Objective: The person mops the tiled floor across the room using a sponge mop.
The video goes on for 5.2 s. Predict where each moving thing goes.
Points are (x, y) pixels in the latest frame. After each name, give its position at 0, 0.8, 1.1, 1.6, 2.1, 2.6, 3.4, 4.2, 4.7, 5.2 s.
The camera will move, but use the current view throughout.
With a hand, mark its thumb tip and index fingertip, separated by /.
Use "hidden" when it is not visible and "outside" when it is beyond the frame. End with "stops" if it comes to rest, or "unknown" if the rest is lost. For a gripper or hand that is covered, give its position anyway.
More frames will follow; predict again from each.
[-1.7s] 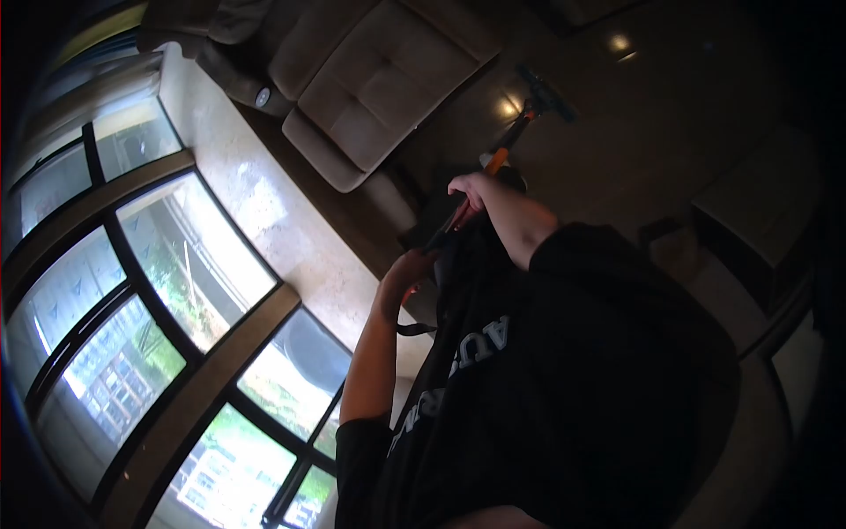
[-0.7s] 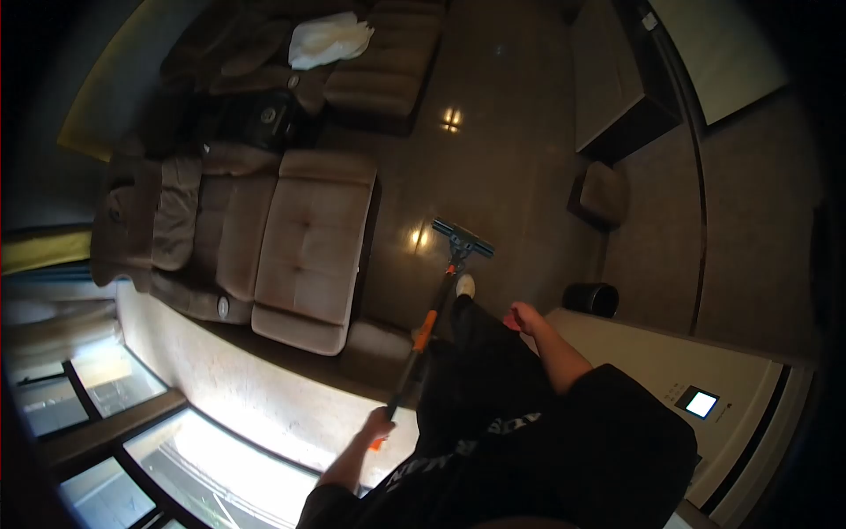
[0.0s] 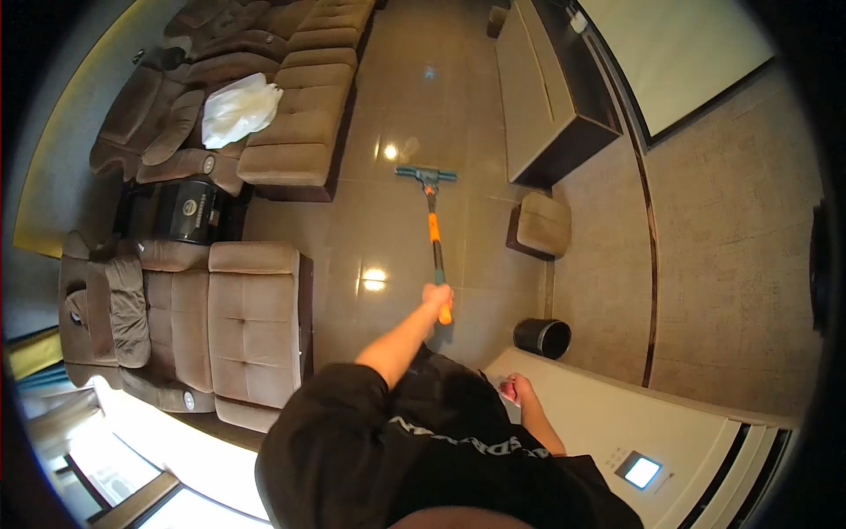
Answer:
sponge mop with orange and teal handle: (434, 227) (440, 96) (441, 113) (436, 207) (417, 311) (371, 414) (350, 453) (423, 356) (457, 348) (491, 288)
left hand: (447, 292)/(450, 296) (433, 131)/(435, 133) (437, 159)/(438, 161) (419, 279)/(421, 282) (384, 404)/(381, 402) (342, 504)/(339, 498) outside/(311, 524) (430, 408)/(431, 411) (465, 420)/(454, 424) (499, 355)/(486, 361)
right hand: (511, 375)/(506, 379) (516, 327)/(511, 328) (519, 258)/(516, 262) (500, 363)/(495, 366) (488, 389)/(486, 392) (447, 381)/(447, 384) (449, 426)/(446, 430) (442, 417)/(437, 426) (450, 437)/(451, 439) (484, 383)/(487, 385)

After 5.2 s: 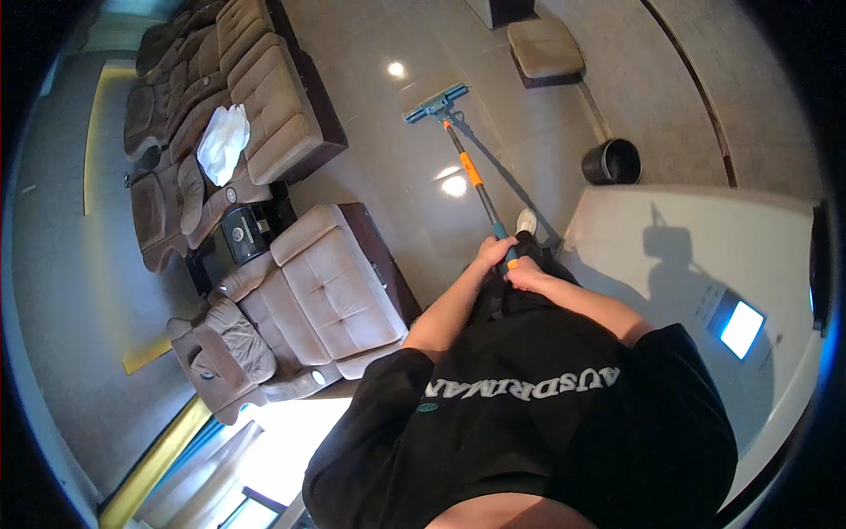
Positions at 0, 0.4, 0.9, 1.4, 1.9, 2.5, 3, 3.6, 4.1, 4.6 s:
sponge mop with orange and teal handle: (471, 168) (460, 119) (445, 97) (431, 88) (499, 126) (391, 82) (380, 71) (469, 125) (335, 63) (364, 77)
left hand: (514, 239)/(507, 249) (509, 184)/(497, 187) (506, 146)/(504, 158) (499, 125)/(497, 130) (539, 132)/(543, 136) (424, 88)/(427, 91) (418, 192)/(425, 199) (433, 210)/(436, 211) (405, 242)/(404, 242) (429, 236)/(432, 236)
right hand: (506, 278)/(512, 278) (509, 220)/(513, 220) (512, 178)/(520, 186) (502, 158)/(506, 158) (620, 189)/(628, 189) (463, 108)/(476, 117) (455, 100)/(466, 104) (574, 180)/(584, 188) (393, 72)/(406, 72) (431, 93)/(446, 94)

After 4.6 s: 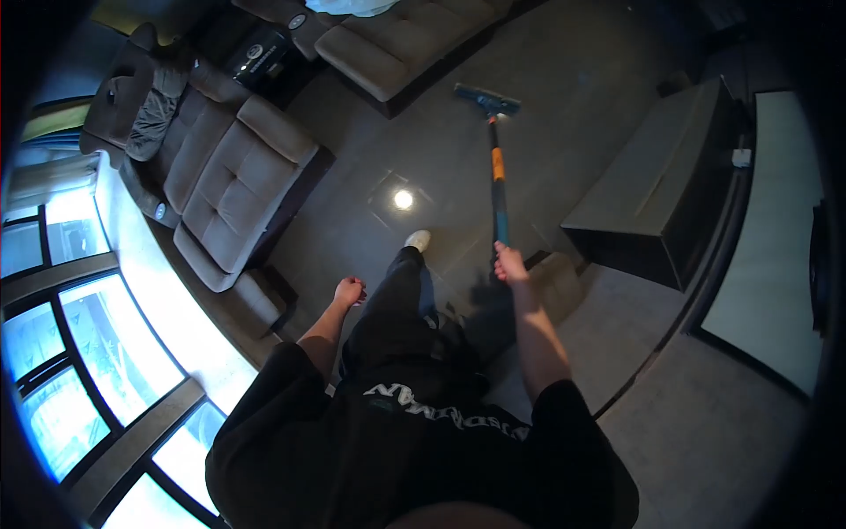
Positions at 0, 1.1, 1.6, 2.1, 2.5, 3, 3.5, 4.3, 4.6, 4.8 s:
sponge mop with orange and teal handle: (497, 164) (520, 165) (539, 78) (508, 194) (525, 90) (543, 37) (507, 173) (443, 282) (397, 198) (367, 163)
left hand: (360, 284)/(361, 286) (374, 225)/(377, 227) (340, 278)/(342, 277) (397, 270)/(399, 273) (383, 266)/(384, 267) (372, 269)/(373, 273) (398, 265)/(400, 270) (462, 297)/(462, 301) (419, 219)/(417, 222) (384, 182)/(385, 185)
right hand: (497, 242)/(500, 255) (513, 256)/(508, 266) (540, 136)/(542, 149) (480, 305)/(487, 314) (493, 150)/(499, 158) (537, 70)/(541, 73) (500, 286)/(503, 283) (499, 421)/(506, 415) (440, 340)/(446, 328) (401, 304)/(404, 297)

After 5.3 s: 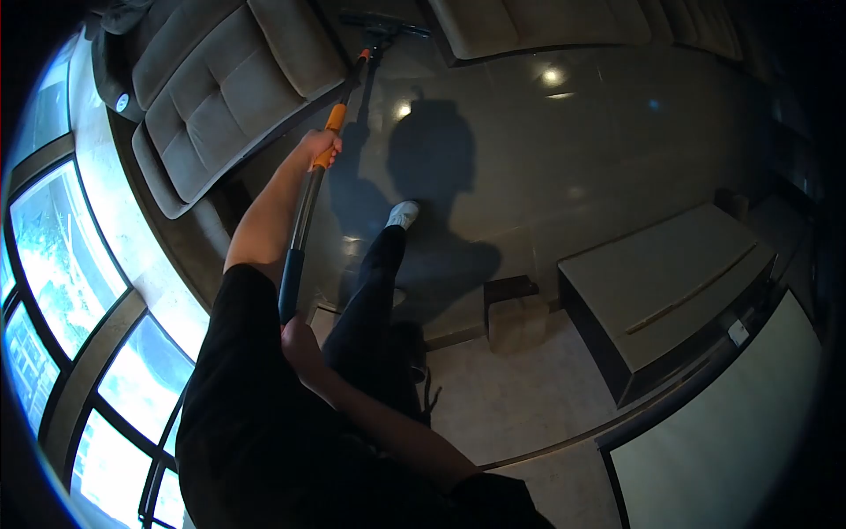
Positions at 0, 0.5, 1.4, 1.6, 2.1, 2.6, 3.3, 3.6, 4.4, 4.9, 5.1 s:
sponge mop with orange and teal handle: (333, 124) (359, 161) (436, 340) (446, 352) (326, 329) (283, 319) (469, 258) (493, 276) (450, 186) (456, 280) (444, 300)
left hand: (340, 144)/(339, 146) (387, 180)/(382, 178) (468, 329)/(465, 319) (479, 337)/(475, 329) (366, 288)/(367, 289) (327, 275)/(326, 276) (515, 230)/(499, 227) (534, 245)/(519, 243) (498, 167)/(477, 163) (495, 263)/(485, 256) (485, 273)/(481, 265)
right hand: (283, 328)/(290, 320) (374, 366)/(381, 370) (472, 503)/(475, 497) (501, 505)/(504, 498) (451, 467)/(451, 453) (398, 418)/(409, 415) (609, 428)/(605, 431) (609, 450)/(602, 454) (615, 351)/(611, 344) (547, 447)/(547, 439) (532, 478)/(531, 466)

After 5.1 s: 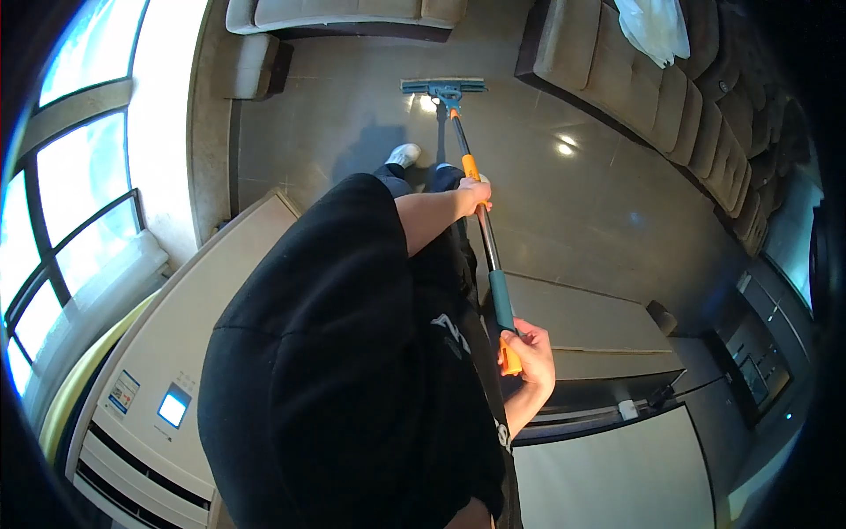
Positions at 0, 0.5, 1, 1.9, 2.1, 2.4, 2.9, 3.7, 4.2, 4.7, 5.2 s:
sponge mop with orange and teal handle: (472, 171) (380, 140) (355, 122) (459, 147) (449, 154) (439, 158) (432, 193) (407, 295) (375, 296) (389, 289) (411, 291)
left hand: (486, 192)/(484, 188) (410, 154)/(410, 154) (379, 123)/(380, 123) (473, 165)/(465, 164) (460, 173)/(458, 174) (443, 177)/(441, 177) (434, 213)/(429, 213) (388, 242)/(382, 244) (384, 249)/(378, 249) (363, 186)/(358, 188) (296, 148)/(294, 151)
right hand: (505, 333)/(502, 326) (418, 300)/(418, 291) (428, 232)/(426, 229) (480, 300)/(474, 294) (453, 305)/(449, 298) (427, 312)/(432, 301) (408, 314)/(417, 313) (375, 376)/(375, 382) (342, 373)/(341, 373) (320, 295)/(321, 296) (332, 301)/(331, 301)

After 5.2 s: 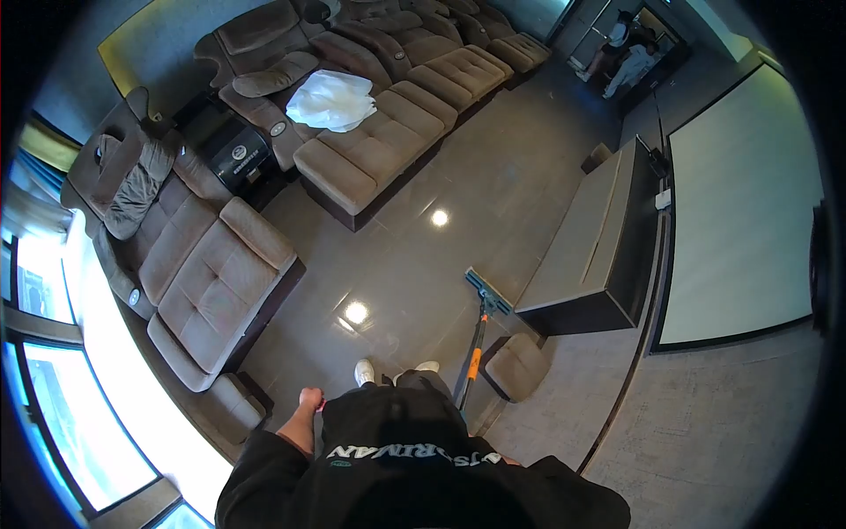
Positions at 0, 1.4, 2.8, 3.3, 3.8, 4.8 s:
sponge mop with orange and teal handle: (475, 364) (471, 353) (474, 351) (479, 339) (507, 295) (543, 240)
left hand: (321, 392)/(322, 395) (351, 367)/(353, 371) (342, 384)/(343, 386) (344, 374)/(344, 376) (335, 383)/(337, 384) (451, 324)/(451, 327)
right hand: (452, 428)/(453, 431) (447, 431)/(456, 434) (454, 417)/(463, 426) (459, 407)/(466, 410) (494, 353)/(493, 356) (525, 288)/(526, 291)

